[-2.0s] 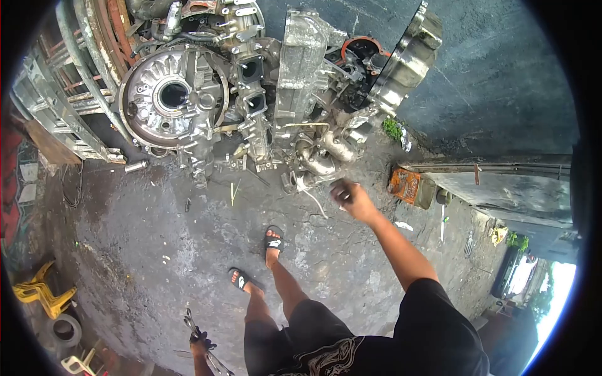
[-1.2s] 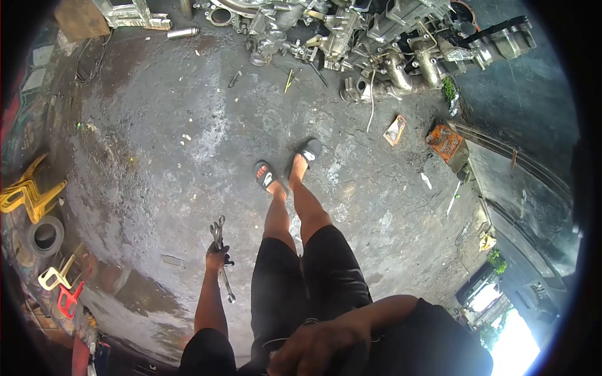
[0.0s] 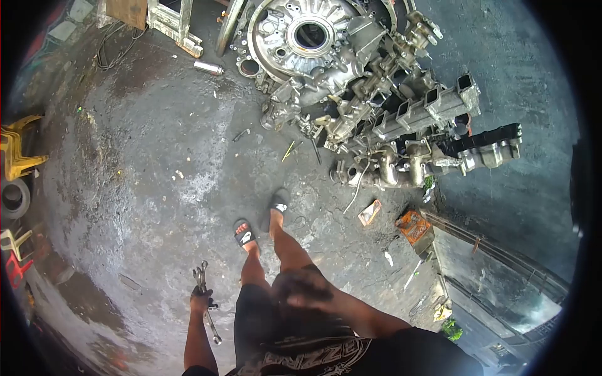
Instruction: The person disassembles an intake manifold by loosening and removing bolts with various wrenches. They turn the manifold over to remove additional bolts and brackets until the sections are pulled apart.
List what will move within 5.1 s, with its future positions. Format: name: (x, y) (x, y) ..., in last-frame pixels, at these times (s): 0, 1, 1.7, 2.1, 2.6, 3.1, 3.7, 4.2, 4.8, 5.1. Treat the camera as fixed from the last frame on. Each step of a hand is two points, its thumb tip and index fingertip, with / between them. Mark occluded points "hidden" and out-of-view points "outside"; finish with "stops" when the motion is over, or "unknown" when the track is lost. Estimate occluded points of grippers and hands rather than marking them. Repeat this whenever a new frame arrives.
aluminium intake manifold with flat bracket: (320, 80) (341, 51) (326, 62) (293, 45) (251, 112) (145, 214) (120, 287) (163, 266) (200, 246) (206, 233)
bunch of combination wrenches: (206, 301) (220, 290) (210, 272) (214, 264) (228, 305) (214, 335) (242, 354) (280, 361) (263, 340) (233, 317)
left hand: (210, 291)/(205, 285) (228, 288)/(222, 282) (215, 264)/(210, 259) (218, 255)/(213, 251) (231, 300)/(227, 300) (215, 330)/(212, 326) (241, 348)/(236, 343) (277, 356)/(277, 358) (263, 336)/(261, 335) (233, 313)/(229, 313)
right hand: (292, 303)/(280, 296) (372, 30)/(390, 25) (378, 31)/(384, 27) (362, 71)/(369, 58) (307, 99)/(314, 68) (215, 191)/(200, 168) (134, 274)/(124, 268) (177, 248)/(173, 241) (236, 219)/(238, 211) (250, 207)/(251, 201)

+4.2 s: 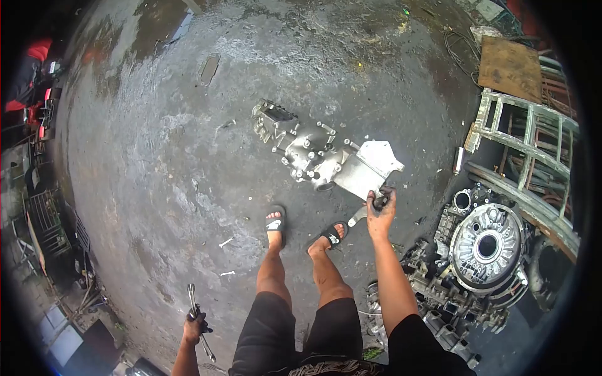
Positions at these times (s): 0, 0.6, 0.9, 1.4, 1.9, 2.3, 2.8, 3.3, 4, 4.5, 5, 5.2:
aluminium intake manifold with flat bracket: (318, 158) (312, 182) (315, 179) (316, 174) stops
bunch of combination wrenches: (198, 320) (199, 275) (217, 230) (227, 199) (257, 194) (294, 188) (290, 185) (296, 170) (268, 177) (296, 198) (302, 269) (286, 280)
medium combination wrench: hidden hidden hidden hidden hidden hidden (274, 191) (231, 189) (243, 175) (257, 184) (276, 196) (288, 219)
long combination wrench: hidden hidden hidden hidden hidden (310, 170) (299, 166) (310, 152) (276, 161) (302, 187) (311, 265) (300, 280)
left hand: (204, 315)/(200, 314) (204, 275)/(202, 270) (221, 229)/(217, 223) (231, 198)/(227, 196) (263, 193)/(260, 189) (299, 186)/(296, 177) (282, 193)/(282, 185) (236, 196)/(230, 192) (252, 168)/(251, 169) (260, 178)/(260, 180) (274, 197)/(275, 197) (289, 215)/(289, 214)
right hand: (370, 194)/(380, 190) (365, 232)/(369, 230) (363, 234)/(365, 232) (363, 242)/(371, 243) (342, 223)/(346, 217) (305, 185)/(293, 181) (293, 181)/(290, 175) (298, 165)/(295, 160) (269, 173)/(269, 166) (294, 195)/(295, 196) (304, 264)/(304, 264) (292, 280)/(293, 277)

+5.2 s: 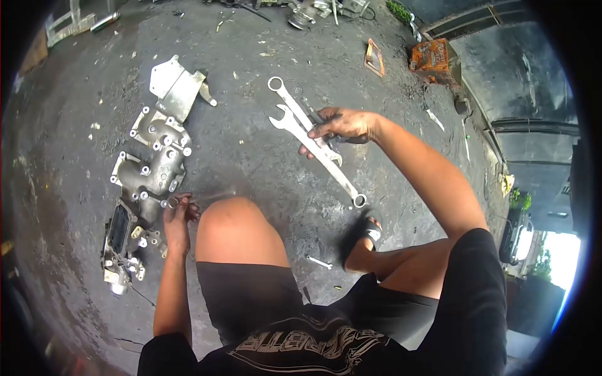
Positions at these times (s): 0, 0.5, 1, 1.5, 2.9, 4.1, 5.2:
bunch of combination wrenches: (315, 146) (335, 185) (343, 192) (313, 165) (261, 151) stops
medium combination wrench: (199, 197) (309, 173) (335, 204) (309, 176) (289, 152) stops
long combination wrench: (301, 118) (338, 168) (339, 174) (307, 144) (263, 163) stops
small combination wrench: (319, 262) (319, 262) (319, 262) (318, 257) (208, 257) (109, 285) (114, 284)
left hand: (188, 200)/(191, 199) (305, 197)/(302, 183) (306, 256)/(311, 252) (307, 251)/(313, 246) (201, 251)/(207, 248) (116, 277)/(111, 286) (114, 286)/(115, 290)
right hand: (307, 134)/(303, 135) (330, 164)/(320, 168) (333, 186)/(330, 185) (305, 161)/(308, 162) (305, 160)/(300, 152) (292, 177)/(293, 174) (111, 255)/(96, 242)

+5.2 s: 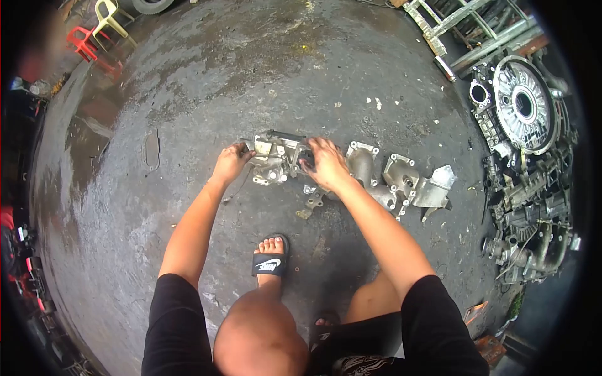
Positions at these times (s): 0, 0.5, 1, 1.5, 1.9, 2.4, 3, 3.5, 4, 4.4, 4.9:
aluminium intake manifold with flat bracket: (357, 176) (356, 179) (359, 179) (334, 178) (339, 178) (353, 180) (351, 181) (351, 183) (352, 184) (352, 182) (357, 181)
long combination wrench: (396, 281) (396, 281) (396, 281) (396, 281) (396, 281) (350, 238) (235, 133) (226, 122) (224, 141) (230, 194) (295, 258)
small combination wrench: (252, 153) (264, 158) (261, 156) (264, 160) (264, 160) (264, 160) (264, 160) (264, 160) (264, 160) (264, 160) (264, 170)
left hand: (253, 155)/(245, 153) (253, 156)/(244, 155) (240, 153)/(233, 147) (335, 263)/(338, 252) (373, 307)/(379, 301) (350, 280)/(353, 275) (231, 166)/(225, 144) (227, 156)/(222, 136) (230, 169)/(229, 153) (236, 213)/(229, 207) (263, 199)/(252, 185)
right hand: (305, 162)/(312, 141) (284, 157)/(289, 148) (284, 157)/(298, 139) (281, 152)/(291, 139) (286, 148)/(289, 141) (285, 158)/(298, 141) stops

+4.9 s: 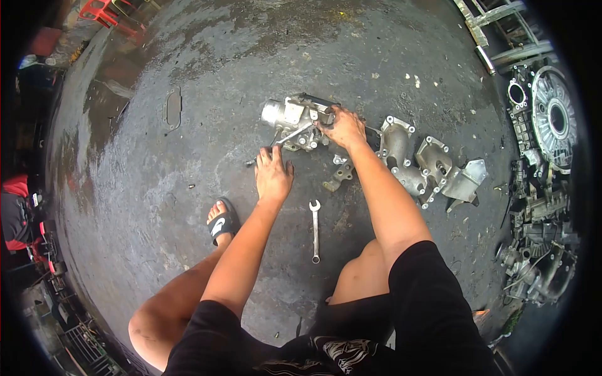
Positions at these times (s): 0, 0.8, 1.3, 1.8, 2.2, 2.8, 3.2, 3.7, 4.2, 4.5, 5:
aluminium intake manifold with flat bracket: (388, 158) (378, 147) (377, 145) (380, 146) (379, 145) (378, 144) (378, 146) (372, 151) (374, 149) (376, 148) (383, 151)
small combination wrench: (293, 134) (301, 135) (293, 124) (301, 136) (295, 129) (301, 134) (297, 146) stops
left hand: (289, 166)/(279, 150) (291, 148)/(292, 150) (280, 126)/(280, 121) (292, 149)/(293, 151) (281, 136)/(284, 133) (291, 149)/(294, 145) (281, 150)/(283, 147) (294, 154)/(287, 150) (293, 155)/(288, 149) (308, 227)/(297, 219) (322, 252)/(305, 241)
right hand: (317, 127)/(334, 107) (318, 128)/(332, 111) (316, 127)/(332, 111) (317, 126)/(331, 112) (318, 126)/(329, 113) (318, 126)/(329, 115) (321, 124)/(332, 110) (319, 142)/(327, 118) stops

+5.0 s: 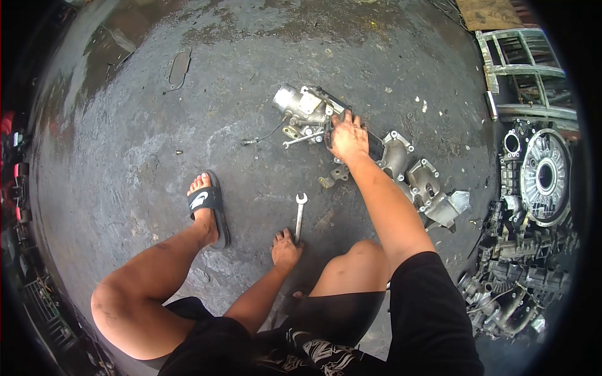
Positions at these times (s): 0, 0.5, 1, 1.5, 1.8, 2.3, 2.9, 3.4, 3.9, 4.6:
aluminium intake manifold with flat bracket: (386, 162) (388, 165) (388, 167) (389, 165) (389, 164) (389, 166) (381, 159) (383, 163) (377, 166) (349, 157)
long combination wrench: (298, 224) (298, 224) (251, 140) (278, 151) (284, 180) (279, 205) (268, 226) stops
small combination wrench: (303, 139) (303, 139) (303, 139) (303, 139) (303, 139) (303, 139) (330, 163) (302, 207) (297, 219) (297, 219)
left hand: (301, 246)/(285, 232) (303, 243)/(289, 233) (269, 181)/(264, 153) (264, 165)/(263, 143) (277, 187)/(276, 168) (292, 193)/(287, 180) (328, 151)/(329, 151) (302, 214)/(303, 212) (217, 171)/(215, 157) (127, 228)/(131, 223)
right hand: (329, 136)/(336, 117) (333, 141)/(335, 116) (335, 136)/(336, 118) (335, 138)/(336, 116) (334, 140)/(335, 117) (332, 137)/(336, 118) (333, 126)/(344, 112) (331, 126)/(342, 112) (347, 136)/(356, 118) (348, 135)/(356, 119)

